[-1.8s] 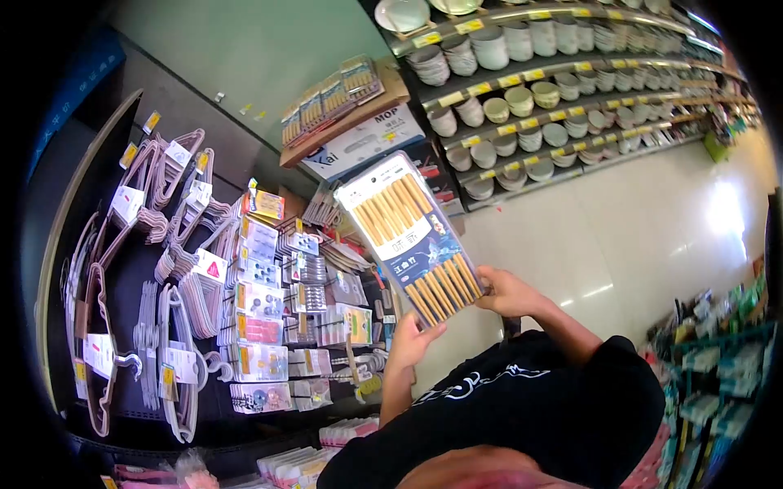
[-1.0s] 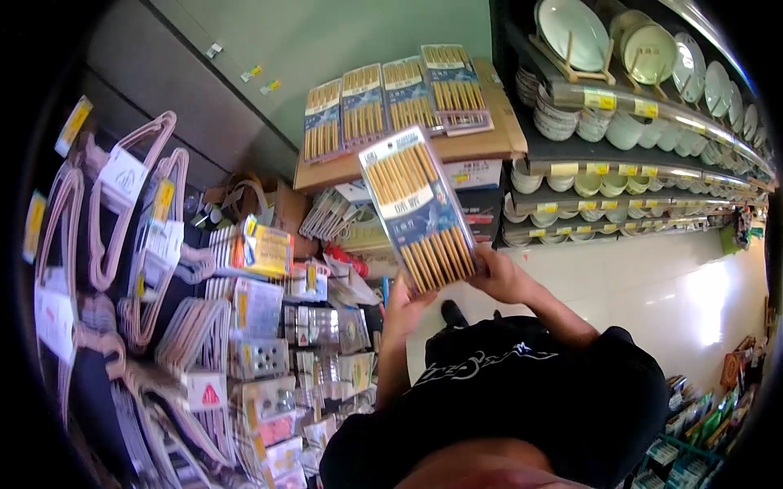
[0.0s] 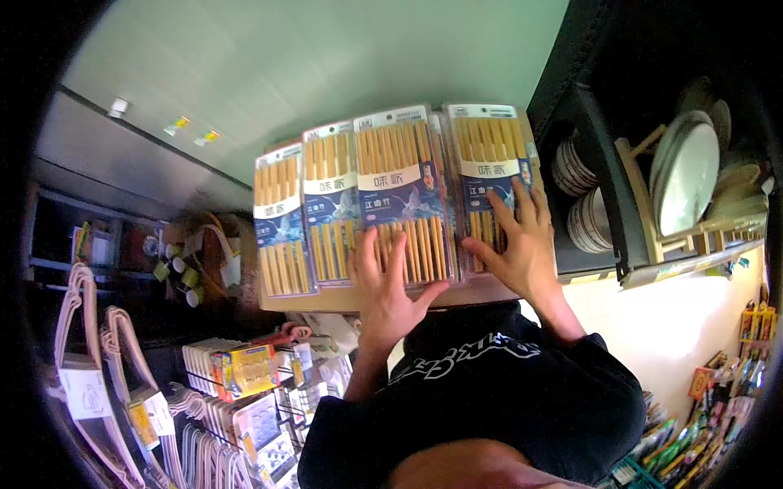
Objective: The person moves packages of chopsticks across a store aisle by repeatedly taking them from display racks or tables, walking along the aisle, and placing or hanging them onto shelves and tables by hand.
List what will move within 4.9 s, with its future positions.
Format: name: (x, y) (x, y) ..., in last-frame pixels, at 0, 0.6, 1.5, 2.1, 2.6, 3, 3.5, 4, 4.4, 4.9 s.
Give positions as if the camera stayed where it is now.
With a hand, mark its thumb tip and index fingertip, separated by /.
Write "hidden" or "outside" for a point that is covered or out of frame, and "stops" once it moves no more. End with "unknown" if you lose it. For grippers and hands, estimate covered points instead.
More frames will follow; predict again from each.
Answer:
bamboo chopsticks package with blue label: (401, 196) (406, 186) (470, 192) outside outside outside outside outside outside outside
left hand: (441, 286)/(402, 235) (438, 279)/(410, 217) (518, 296)/(507, 256) outside outside outside outside outside outside unknown
right hand: (475, 242)/(497, 195) (472, 238)/(484, 194) (510, 241)/(508, 209) outside outside outside outside outside outside outside

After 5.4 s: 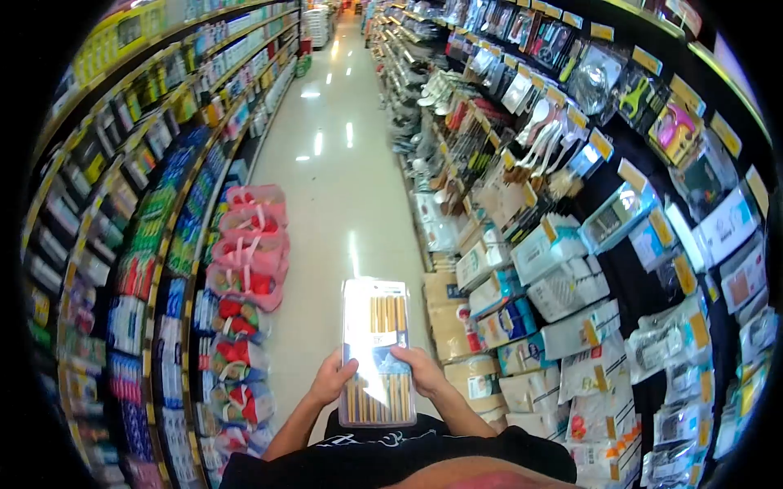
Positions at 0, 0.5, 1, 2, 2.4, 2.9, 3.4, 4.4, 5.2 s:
bamboo chopsticks package with blue label: (377, 352) (384, 203) (350, 96) (392, 54) (421, 51) (449, 47) (454, 47) (463, 47) hidden
left hand: (358, 364)/(363, 351) (377, 212)/(382, 211) (345, 110)/(348, 106) (385, 56)/(392, 59) (414, 50)/(422, 56) (443, 47)/(447, 53) (448, 45)/(452, 50) (431, 55)/(442, 55) (371, 96)/(365, 101)
right hand: (396, 349)/(383, 354) (396, 220)/(389, 219) (358, 110)/(353, 110) (393, 61)/(392, 61) (422, 58)/(423, 59) (446, 50)/(449, 52) (451, 50)/(453, 52) (433, 60)/(442, 63) (376, 103)/(372, 107)

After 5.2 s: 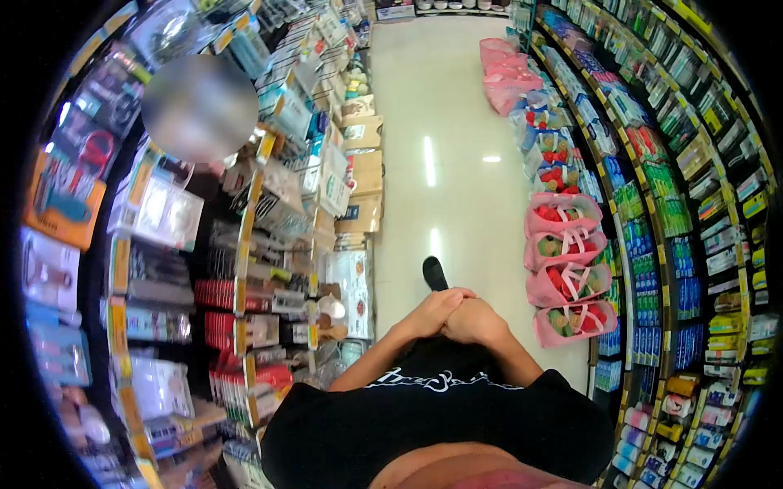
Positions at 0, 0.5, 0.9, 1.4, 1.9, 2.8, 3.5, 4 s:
left hand: (457, 295)/(469, 299) (453, 122)/(457, 130) (475, 71)/(476, 72) (449, 14)/(445, 15) (442, 17)/(433, 19) outside outside outside
right hand: (440, 325)/(447, 323) (438, 153)/(449, 149) (459, 87)/(458, 94) (457, 21)/(456, 18) (463, 3)/outside outside outside outside

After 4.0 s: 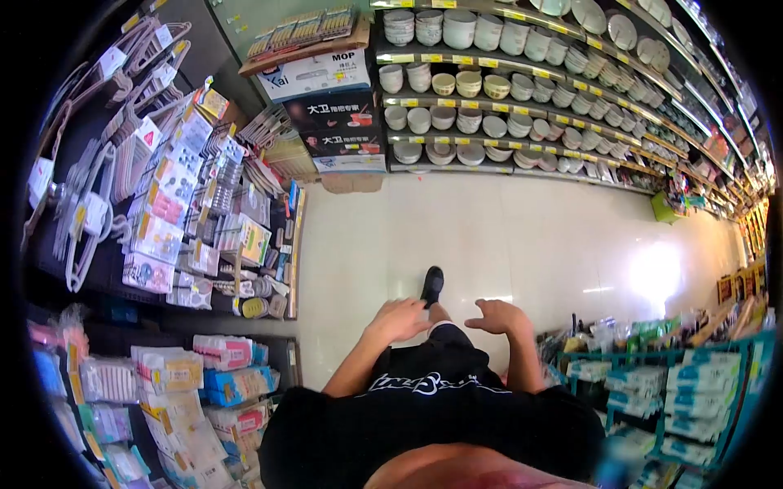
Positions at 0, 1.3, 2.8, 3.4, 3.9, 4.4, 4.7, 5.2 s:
bamboo chopsticks package with blue label: (336, 24) (336, 24) (277, 110) (334, 337) (430, 482) outside outside hidden
left hand: (427, 326)/(419, 307) (304, 49)/(295, 49) (320, 84)/(293, 96) (407, 232)/(357, 286) (459, 401)/(435, 434) outside outside outside
right hand: (467, 321)/(479, 299) (343, 32)/(352, 21) (326, 84)/(303, 89) (348, 217)/(324, 259) (395, 417)/(406, 428) outside outside outside

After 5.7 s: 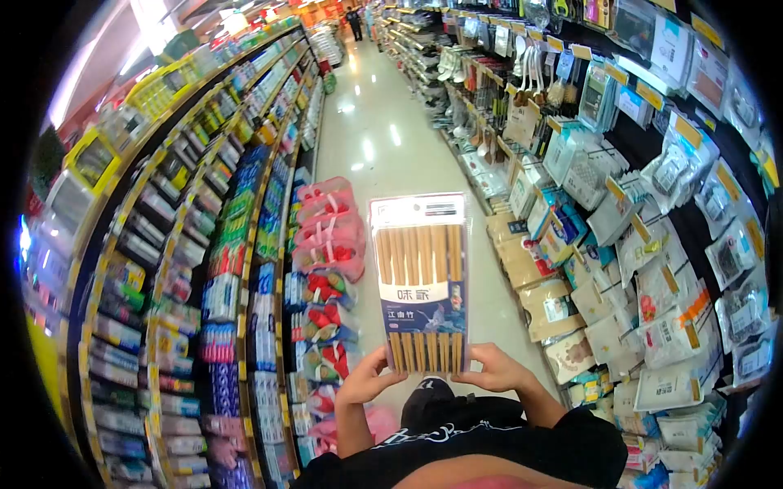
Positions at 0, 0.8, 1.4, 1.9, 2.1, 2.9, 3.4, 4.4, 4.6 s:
bamboo chopsticks package with blue label: (421, 290) (404, 115) (409, 71) (413, 57) (424, 45) (451, 38) (454, 41) (456, 36) (458, 33)
left hand: (405, 376)/(407, 354) (401, 148)/(399, 141) (406, 91)/(400, 89) (404, 68)/(402, 70) (411, 55)/(410, 57) (439, 45)/(443, 45) (442, 43)/(447, 43) (440, 39)/(445, 41) (441, 37)/(446, 39)
right hand: (456, 377)/(448, 361) (420, 145)/(420, 139) (420, 88)/(419, 86) (412, 72)/(414, 72) (417, 57)/(420, 58) (444, 45)/(447, 47) (443, 43)/(447, 45) stops

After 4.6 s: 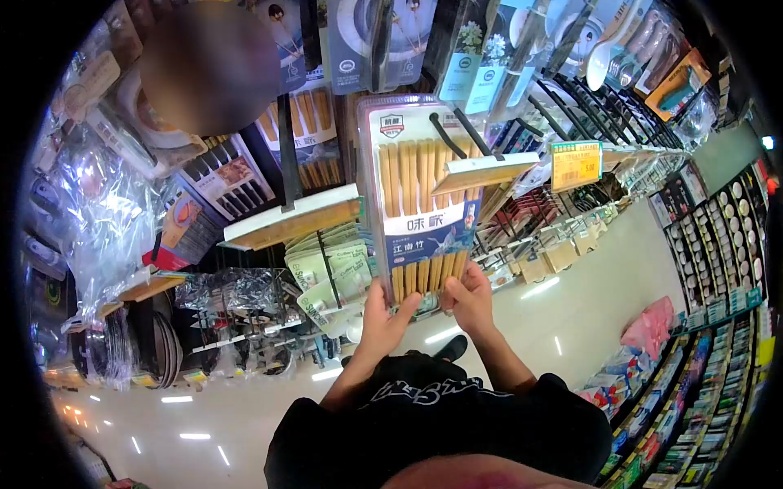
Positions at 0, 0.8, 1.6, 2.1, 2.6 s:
bamboo chopsticks package with blue label: (425, 210) (387, 165) hidden hidden hidden
left hand: (415, 295)/(403, 277) (384, 236)/(379, 234) (526, 354)/(520, 350) (555, 360)/(550, 355) (610, 314)/(604, 313)
right hand: (449, 278)/(450, 269) (418, 215)/(422, 217) (499, 374)/(498, 373) (534, 373)/(530, 368) (597, 321)/(592, 322)

